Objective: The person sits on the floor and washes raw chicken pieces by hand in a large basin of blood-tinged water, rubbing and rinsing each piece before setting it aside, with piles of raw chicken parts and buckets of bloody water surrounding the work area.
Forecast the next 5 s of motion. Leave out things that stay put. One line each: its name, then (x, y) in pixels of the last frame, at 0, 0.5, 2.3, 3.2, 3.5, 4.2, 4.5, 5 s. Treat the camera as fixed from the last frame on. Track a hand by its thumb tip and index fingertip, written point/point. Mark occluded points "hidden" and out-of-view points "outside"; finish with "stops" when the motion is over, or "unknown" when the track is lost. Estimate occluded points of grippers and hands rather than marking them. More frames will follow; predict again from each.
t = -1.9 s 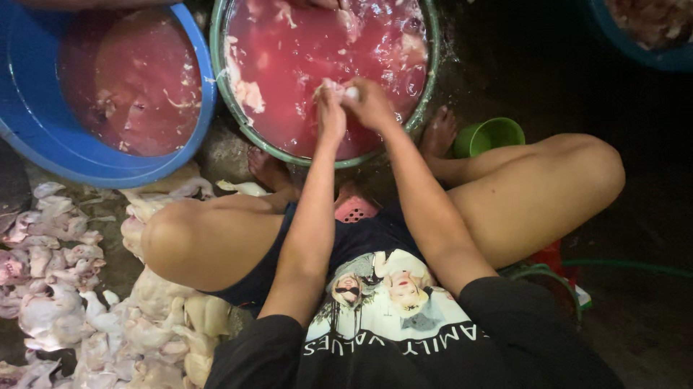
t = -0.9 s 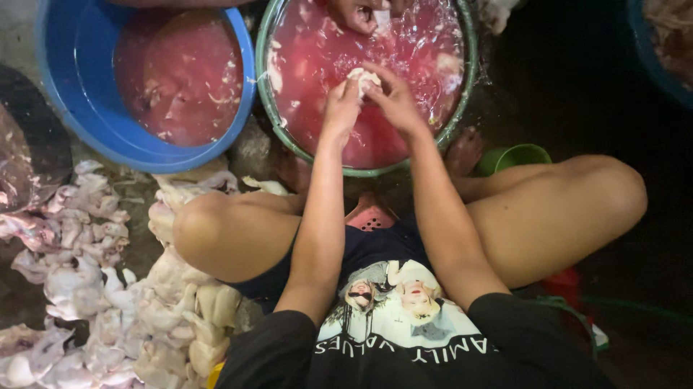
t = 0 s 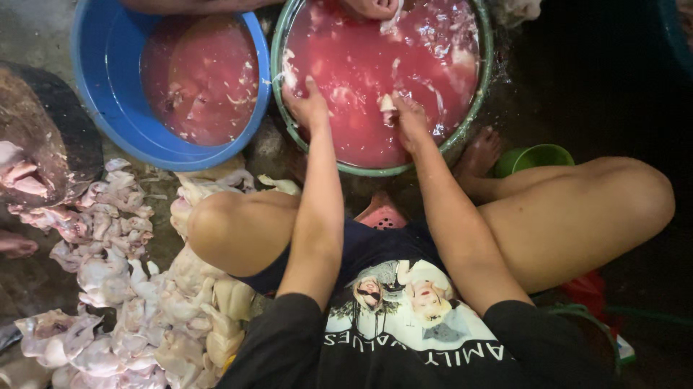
pink raw chicken piece with skin: hidden hidden hidden (379, 128) (381, 122) (383, 120) (392, 117) (386, 119)
left hand: (306, 68)/(281, 75) (344, 66)/(357, 68) (376, 104)/(376, 102) (364, 97)/(350, 99) (374, 102)/(376, 100) (374, 97)/(380, 96) (385, 104)/(391, 103) (380, 107)/(386, 106)
right hand: (388, 86)/(385, 97) (390, 87)/(384, 82) (515, 1)/outside (391, 110)/(385, 105) (397, 109)/(388, 98) (387, 105)/(388, 95) (409, 90)/(407, 87) (387, 106)/(391, 86)

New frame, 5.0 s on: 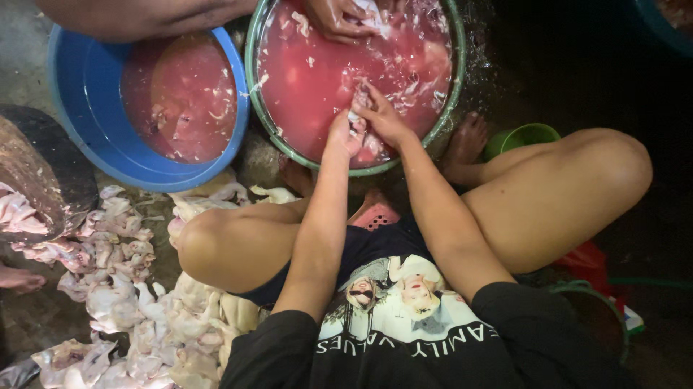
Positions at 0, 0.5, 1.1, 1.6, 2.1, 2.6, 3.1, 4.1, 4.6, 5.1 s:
pink raw chicken piece with skin: (358, 112) (371, 111) (350, 102) (366, 86) (336, 98) (352, 102) (351, 106) (380, 87) (377, 99) (374, 99)
left hand: (352, 101)/(358, 100) (363, 104)/(374, 104) (362, 95)/(361, 87) (317, 96)/(307, 90) (329, 83)/(344, 87) (343, 91)/(347, 90) (332, 93)/(353, 99) (356, 62)/(367, 72) (389, 84)/(376, 88) (357, 73)/(379, 84)
right hand: (355, 99)/(358, 79) (376, 79)/(372, 91) (377, 73)/(376, 74) (375, 76)/(373, 80) (351, 103)/(349, 97) (358, 94)/(355, 93) (351, 103)/(355, 94) (376, 57)/(378, 61) (376, 99)/(379, 92) (386, 69)/(387, 84)

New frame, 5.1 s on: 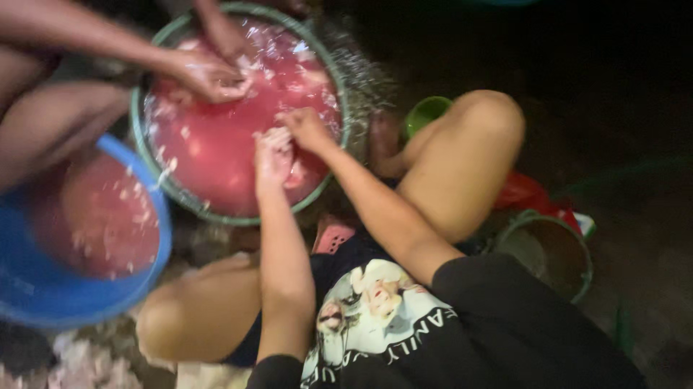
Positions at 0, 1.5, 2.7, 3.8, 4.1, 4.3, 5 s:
pink raw chicken piece with skin: (278, 138) (274, 143) (287, 138) (278, 140) (272, 139) (279, 143) (269, 160)
left hand: (254, 123)/(277, 124) (249, 136)/(254, 125) (257, 143)/(253, 140) (269, 137)/(271, 135) (273, 140)/(268, 129) (272, 139)/(269, 134) (247, 145)/(264, 151)
right hand: (273, 110)/(282, 122) (269, 142)/(268, 130) (282, 128)/(273, 116) (281, 118)/(286, 104) (268, 139)/(267, 137) (275, 131)/(277, 128) (261, 161)/(259, 154)

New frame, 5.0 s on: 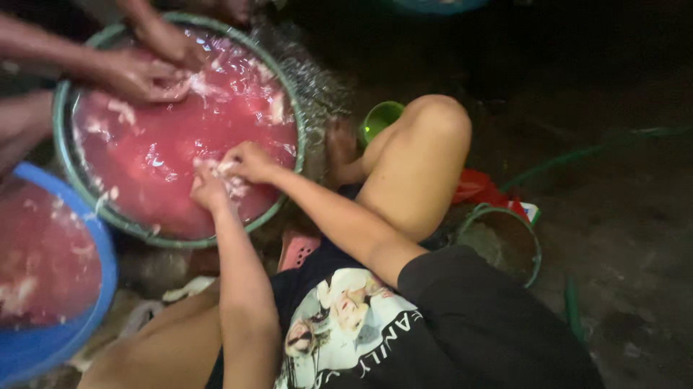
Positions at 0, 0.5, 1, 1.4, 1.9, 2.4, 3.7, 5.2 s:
raw chicken piece with long loose skin: hidden hidden hidden hidden (231, 145) (226, 160) (234, 168) (194, 172)
left hand: (197, 156)/(216, 161) (255, 153)/(230, 146) (232, 165)/(211, 159) (212, 184)/(203, 183) (211, 140)/(222, 137) (216, 157)/(221, 152) (237, 156)/(229, 149) (195, 163)/(188, 160)
right hand: (212, 171)/(210, 163) outside (218, 148)/(221, 129) (247, 185)/(248, 170) (224, 127)/(219, 138) (213, 150)/(216, 147) (229, 148)/(227, 146) (220, 106)/(220, 114)

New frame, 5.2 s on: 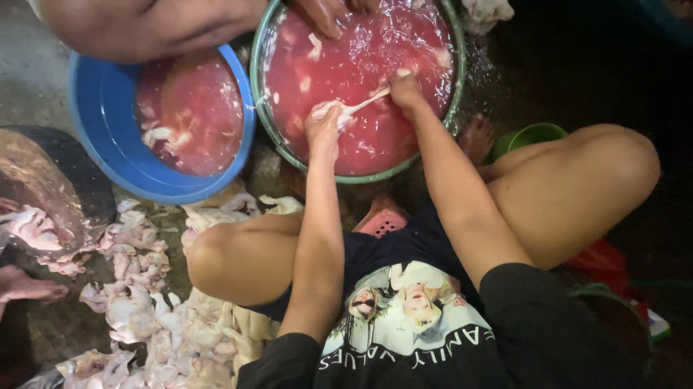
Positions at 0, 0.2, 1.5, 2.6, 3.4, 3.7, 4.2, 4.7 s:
raw chicken piece with long loose skin: (334, 112) (327, 111) (344, 120) (363, 105) (374, 112) (385, 116) (381, 118) (370, 107)
left hand: (339, 105)/(334, 100) (331, 102)/(327, 98) (322, 98)/(344, 104) (363, 107)/(363, 102) (368, 113)/(373, 110) (377, 115)/(376, 111) (377, 121)/(380, 119) (366, 109)/(368, 108)
right hand: (388, 62)/(383, 69) (389, 55)/(382, 69) (344, 98)/(345, 88) (345, 106)/(353, 93) (361, 97)/(361, 102) (395, 83)/(393, 92) (395, 82)/(383, 102) (359, 93)/(358, 95)

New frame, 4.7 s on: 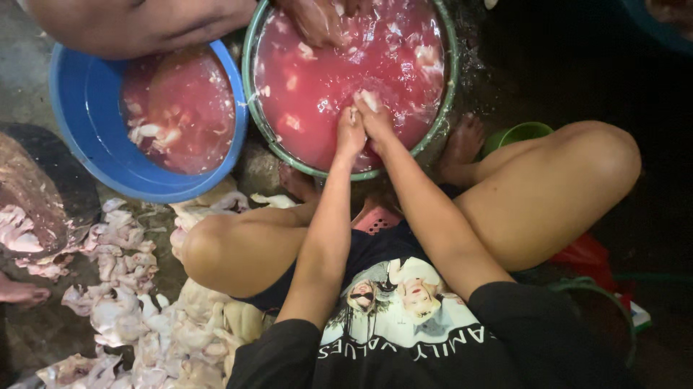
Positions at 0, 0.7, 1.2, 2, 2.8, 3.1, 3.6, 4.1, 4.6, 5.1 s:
raw chicken piece with long loose skin: (365, 102) (441, 64) (376, 78) (384, 78) (420, 32) (453, 18) (347, 128) (358, 116) (365, 116) (363, 132)
left hand: (361, 104)/(363, 103) (316, 114)/(315, 108) (380, 111)/(381, 103) (384, 111)/(388, 122) (358, 106)/(364, 123) (336, 120)/(343, 127) (337, 102)/(356, 106) (360, 111)/(364, 112) (372, 123)/(375, 123) (362, 113)/(369, 112)
right hand: (354, 87)/(353, 89) (439, 40)/(432, 41) (363, 81)/(374, 73) (372, 78)/(377, 81) (402, 30)/(404, 32) (431, 19)/(425, 17) (339, 113)/(340, 107) (360, 91)/(352, 91) (366, 90)/(359, 95) (373, 83)/(378, 74)

